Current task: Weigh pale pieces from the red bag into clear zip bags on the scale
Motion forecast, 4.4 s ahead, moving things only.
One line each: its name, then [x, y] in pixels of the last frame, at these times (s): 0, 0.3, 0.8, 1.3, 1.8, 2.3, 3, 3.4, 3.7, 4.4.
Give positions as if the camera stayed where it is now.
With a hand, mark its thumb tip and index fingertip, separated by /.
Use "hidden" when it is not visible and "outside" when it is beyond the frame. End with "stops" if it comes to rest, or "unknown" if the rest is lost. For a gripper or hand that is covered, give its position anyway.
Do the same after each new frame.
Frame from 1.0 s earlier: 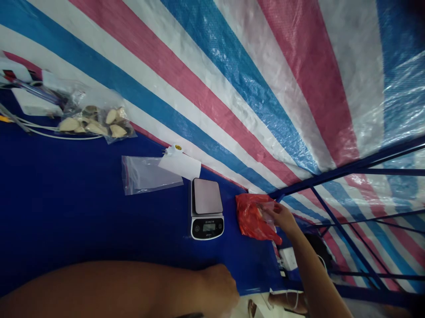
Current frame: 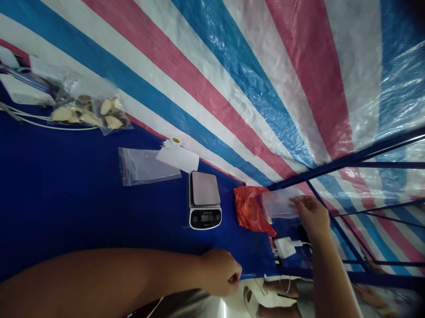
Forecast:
clear zip bag: [272, 222] [274, 239] [238, 251] [239, 255] [237, 252] [252, 245] [235, 233] [153, 169] [162, 167] [162, 167]
clear zip bag: [92, 105] [92, 105] [92, 105] [92, 105] [92, 105] [92, 105] [92, 105] [92, 105] [82, 105] [94, 102]
left hand: [239, 287]/[235, 284] [256, 242]/[249, 228] [236, 249]/[237, 239] [231, 237]/[236, 226] [233, 238]/[239, 231] [241, 241]/[251, 227] [224, 216]/[221, 215] [142, 145]/[131, 146] [84, 86]/[46, 53] [113, 90]/[106, 85]

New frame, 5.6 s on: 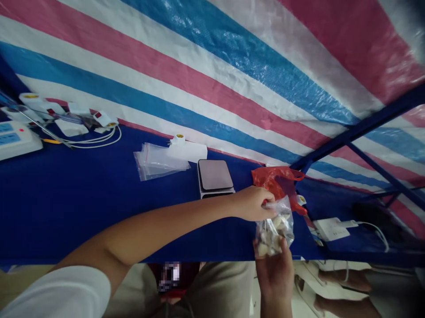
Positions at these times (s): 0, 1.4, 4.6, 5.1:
clear zip bag: [274, 229] [279, 237] [288, 187] [287, 188]
left hand: [277, 215]/[267, 212] [265, 211]/[271, 206] [260, 245]/[261, 245] [259, 246]/[260, 246]
right hand: [284, 237]/[278, 227] [301, 245]/[283, 230] [286, 186]/[293, 187] [289, 190]/[292, 191]

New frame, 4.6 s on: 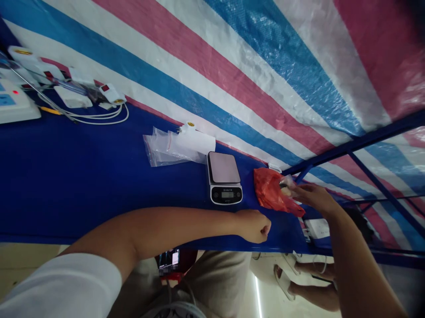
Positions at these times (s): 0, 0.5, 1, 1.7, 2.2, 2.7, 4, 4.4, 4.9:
clear zip bag: [290, 187] [289, 188] [293, 185] [303, 183] [319, 182] [308, 208] [247, 229] [254, 232] [252, 223]
left hand: [263, 238]/[264, 238] [261, 239]/[262, 239] [262, 241]/[262, 240] [263, 240]/[263, 240] [263, 239]/[264, 239] [285, 195]/[280, 194] [234, 225]/[240, 219] [246, 218]/[242, 206] [236, 224]/[242, 202]
right hand: [291, 186]/[297, 187] [293, 190]/[295, 191] [308, 186]/[311, 186] [329, 188]/[335, 188] [336, 185]/[344, 186] [337, 226]/[339, 228] [264, 228]/[264, 213] [266, 230]/[268, 216] [263, 228]/[263, 215]

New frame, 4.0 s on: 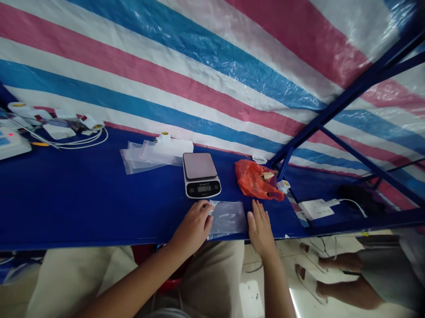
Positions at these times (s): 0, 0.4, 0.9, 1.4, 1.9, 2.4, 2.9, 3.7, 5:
clear zip bag: [227, 218] [230, 219] [225, 210] [226, 213] [236, 222] [233, 219] [237, 221] [235, 227] [150, 154]
left hand: [210, 215]/[217, 209] [215, 205]/[213, 194] [208, 212]/[211, 191] [213, 210]/[208, 202] [218, 214]/[220, 199] [219, 214]/[226, 215] [223, 220]/[223, 223] [218, 222]/[224, 201] [147, 142]/[140, 137]
right hand: [245, 215]/[248, 202] [243, 215]/[249, 203] [237, 213]/[241, 202] [252, 206]/[253, 204] [223, 217]/[227, 200] [236, 217]/[245, 202] [270, 206]/[264, 200] [269, 206]/[263, 202] [265, 206]/[261, 203]

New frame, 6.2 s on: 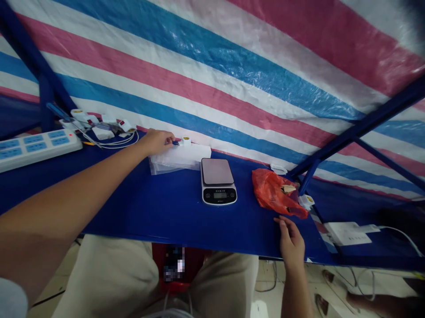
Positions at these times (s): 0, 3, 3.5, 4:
clear zip bag: [171, 157] [250, 263] [255, 265] [233, 265]
left hand: [172, 146]/[174, 143] [262, 272]/[289, 247] [244, 278]/[279, 262] [247, 282]/[281, 268]
right hand: [281, 220]/[278, 218] [263, 257]/[264, 255] unknown

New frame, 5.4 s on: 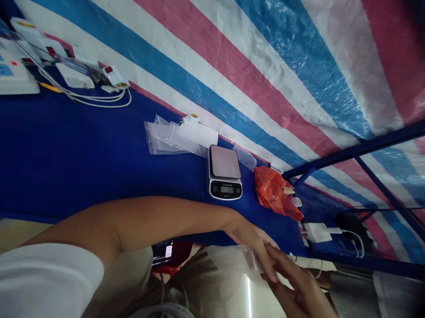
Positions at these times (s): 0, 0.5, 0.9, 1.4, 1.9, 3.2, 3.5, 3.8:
clear zip bag: [236, 261] [238, 256] [236, 254] [248, 249] [258, 260] [246, 258] [252, 249] [251, 241]
handful of pale pieces: [288, 190] [288, 190] [290, 194] [294, 202] [279, 233] [283, 248] [285, 246] [281, 242]
left hand: [265, 286]/[281, 278] [267, 275]/[278, 262] [269, 266]/[276, 256] [265, 266]/[279, 236] [272, 275]/[287, 226] [266, 254]/[294, 241] [269, 243]/[284, 233] [267, 230]/[276, 232]

